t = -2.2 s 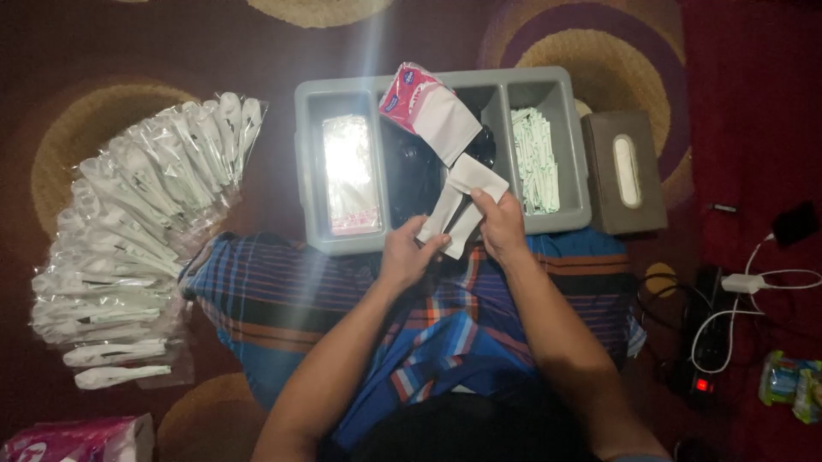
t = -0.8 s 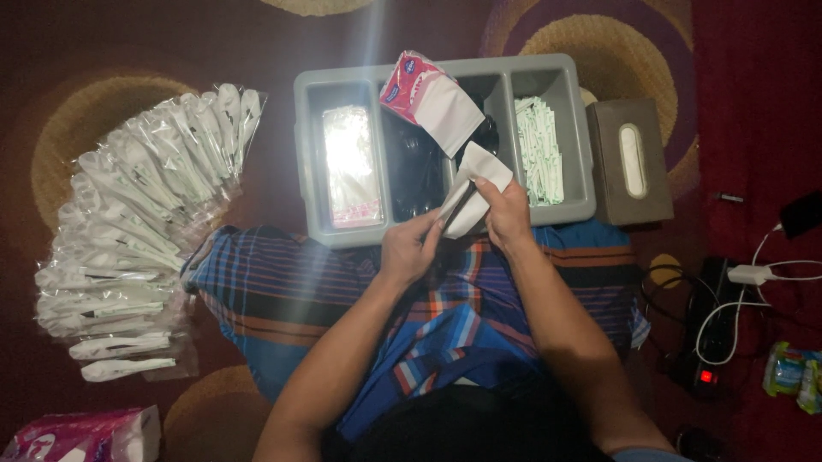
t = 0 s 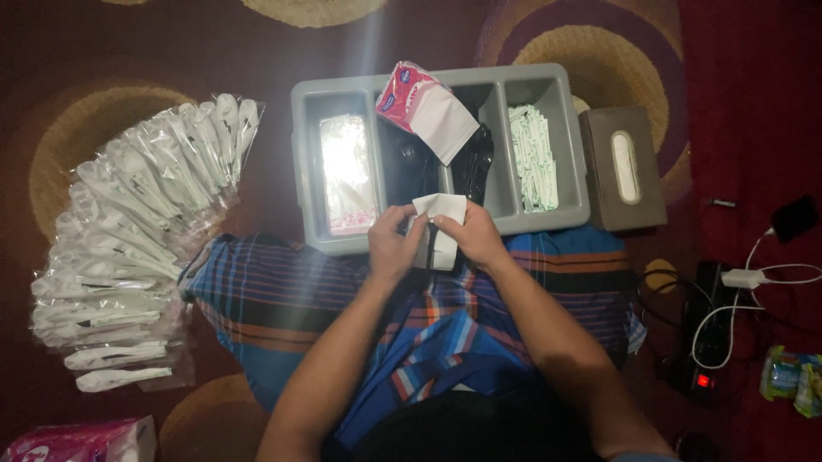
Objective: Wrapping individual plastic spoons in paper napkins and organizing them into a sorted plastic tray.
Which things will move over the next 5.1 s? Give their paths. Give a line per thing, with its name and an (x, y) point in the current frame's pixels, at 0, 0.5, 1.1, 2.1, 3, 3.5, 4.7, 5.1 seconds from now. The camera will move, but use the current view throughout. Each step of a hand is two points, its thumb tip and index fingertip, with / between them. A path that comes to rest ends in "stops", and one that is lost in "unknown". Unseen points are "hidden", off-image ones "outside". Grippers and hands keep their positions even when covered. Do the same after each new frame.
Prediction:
left hand: (424, 219)/(418, 212) (420, 217)/(413, 208) (429, 227)/(435, 216) (428, 222)/(425, 208) (427, 224)/(420, 217) (420, 219)/(413, 209) (425, 222)/(419, 213) (424, 222)/(419, 214)

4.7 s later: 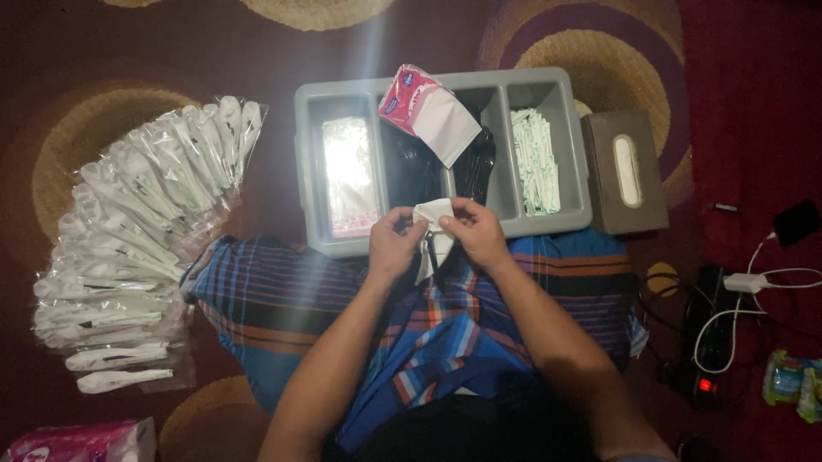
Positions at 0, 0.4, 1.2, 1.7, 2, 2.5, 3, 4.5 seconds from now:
black plastic spoon in white napkin: (432, 235) (431, 235) (426, 235) (424, 231) (421, 230) (415, 230) (433, 230) (432, 234)
left hand: (426, 225)/(420, 215) (425, 225)/(420, 217) (425, 222)/(417, 214) (422, 215)/(414, 205) (423, 212)/(414, 205) (411, 209)/(409, 207) (432, 220)/(430, 214) (430, 219)/(428, 217)
right hand: (440, 220)/(443, 206) (437, 222)/(441, 204) (427, 234)/(423, 212) (424, 239)/(420, 208) (424, 238)/(418, 211) (422, 245)/(414, 229) (437, 222)/(439, 206) (435, 225)/(437, 226)

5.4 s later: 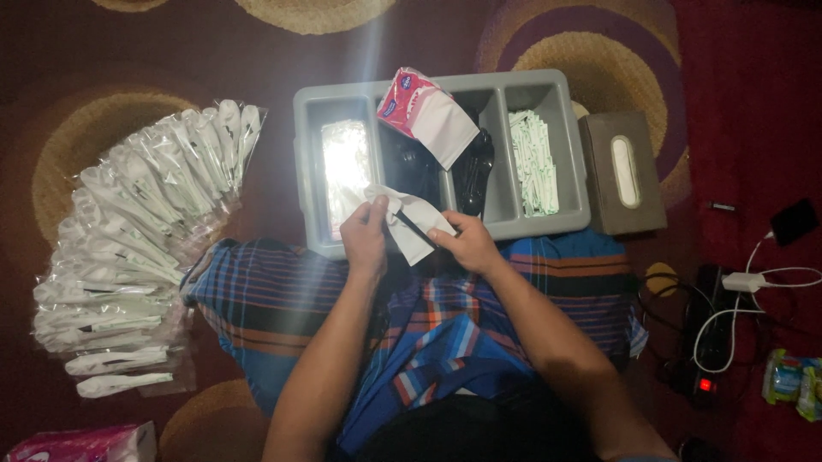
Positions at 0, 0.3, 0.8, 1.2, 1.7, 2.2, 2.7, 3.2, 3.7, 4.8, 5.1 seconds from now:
black plastic spoon in white napkin: (406, 223) (403, 221) (397, 218) (395, 219) (394, 217) (396, 217) (393, 216) (389, 216) (386, 217) (391, 216) (399, 220)
left hand: (388, 196)/(391, 210) (381, 194)/(385, 214) (371, 194)/(373, 212) (366, 196)/(372, 207) (368, 195)/(358, 195) (367, 193)/(356, 194) (369, 194)/(368, 199) (366, 194)/(366, 198) (370, 192)/(369, 196) (372, 193)/(374, 200) (387, 196)/(384, 202)
right hand: (429, 233)/(431, 231) (427, 236)/(430, 233) (428, 237)/(427, 231) (426, 240)/(426, 238) (427, 240)/(429, 239) (432, 231)/(432, 232) (429, 236)/(431, 235) (420, 250)/(425, 247) (412, 255)/(420, 253) (416, 251)/(429, 247) (417, 262)/(416, 207)

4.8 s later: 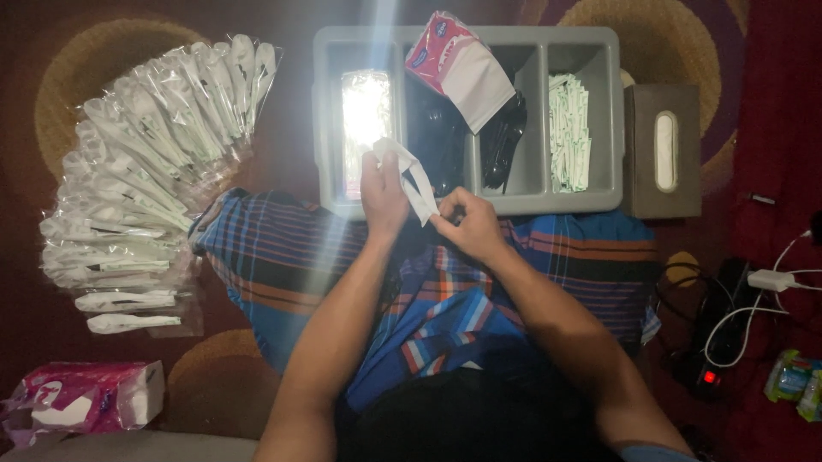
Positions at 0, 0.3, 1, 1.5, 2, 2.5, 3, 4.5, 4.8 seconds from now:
black plastic spoon in white napkin: (411, 180) (419, 184) (421, 190) (430, 184) (473, 151) (484, 147) (477, 149) (469, 153) (466, 154)
left hand: (394, 152)/(394, 160) (409, 157)/(403, 163) (418, 160)/(413, 172) (425, 164)/(428, 162) (452, 195)/(445, 182) (457, 198)/(459, 197) (462, 201)/(460, 205) (457, 202)/(451, 196) (458, 201)/(450, 199)
right hand: (433, 218)/(447, 216) (433, 230)/(439, 172) (435, 237)/(428, 177) (435, 235)/(439, 169) (460, 203)/(493, 139) (463, 201)/(502, 138) (456, 203)/(490, 143) (455, 210)/(483, 147) (456, 210)/(477, 144)

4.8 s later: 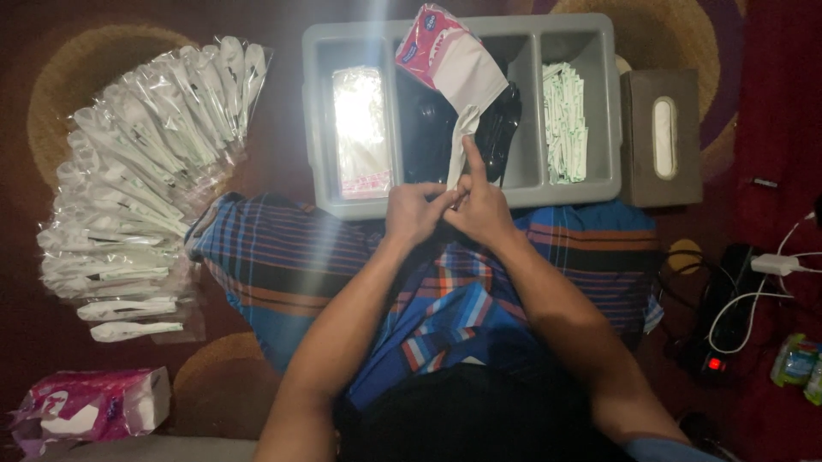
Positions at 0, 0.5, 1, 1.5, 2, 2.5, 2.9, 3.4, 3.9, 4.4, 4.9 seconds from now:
black plastic spoon in white napkin: (461, 146) (437, 128) (442, 126) (438, 128) (433, 125) (441, 128) (453, 130) (465, 138) (476, 141) stops
toothpick in white-green wrapper: hidden hidden hidden hidden (593, 131) (516, 148) (466, 179) (478, 176) (467, 169) (471, 165) (474, 163)
left hand: (454, 194)/(446, 193) (439, 183)/(438, 181) (435, 180)/(435, 181) (437, 180)/(435, 181) (436, 179)/(433, 176) (439, 180)/(435, 176) (442, 181)/(439, 174) (452, 188)/(448, 180) (455, 188)/(453, 178) stops
right hand: (453, 204)/(471, 136) (556, 140)/(569, 113) (584, 146)/(573, 138) (588, 139)/(580, 125) (621, 128)/(636, 111) (528, 146)/(544, 117) (484, 171)/(496, 138) (485, 166)/(498, 138) (471, 166)/(489, 141) (471, 160)/(505, 139) (468, 159)/(492, 138)

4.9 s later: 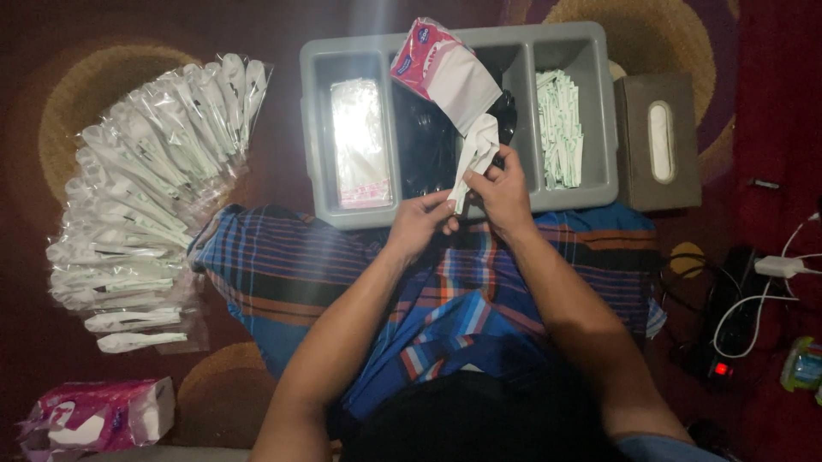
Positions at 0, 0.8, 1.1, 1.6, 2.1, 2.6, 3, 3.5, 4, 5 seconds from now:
black plastic spoon in white napkin: (474, 155) (473, 157) (473, 157) (479, 162) (484, 174) (486, 176) (462, 157) (314, 99) (264, 95) (342, 94)
toothpick in white-green wrapper: (470, 176) (471, 171) (471, 171) (475, 173) (480, 183) (481, 185) (459, 168) (318, 112) (271, 110) (345, 108)
clear plastic sleeve: (361, 142) (361, 142) (361, 142) (361, 142) (361, 142) (361, 142) (361, 142) (361, 142) (354, 136) (387, 131)
left hand: (454, 204)/(455, 194) (458, 205)/(457, 196) (456, 205)/(455, 197) (458, 208)/(457, 199) (456, 216)/(457, 208) (457, 218)/(460, 210) (426, 194)/(431, 186) (331, 166)/(339, 154) (297, 155)/(305, 146) (355, 156)/(360, 149)
right hand: (464, 172)/(487, 151) (467, 174)/(491, 147) (472, 170)/(491, 158) (496, 167)/(481, 149) (495, 173)/(493, 162) (497, 171)/(499, 166) (477, 177)/(478, 170) (402, 173)/(399, 164) (361, 176)/(358, 154) (410, 155)/(408, 146)

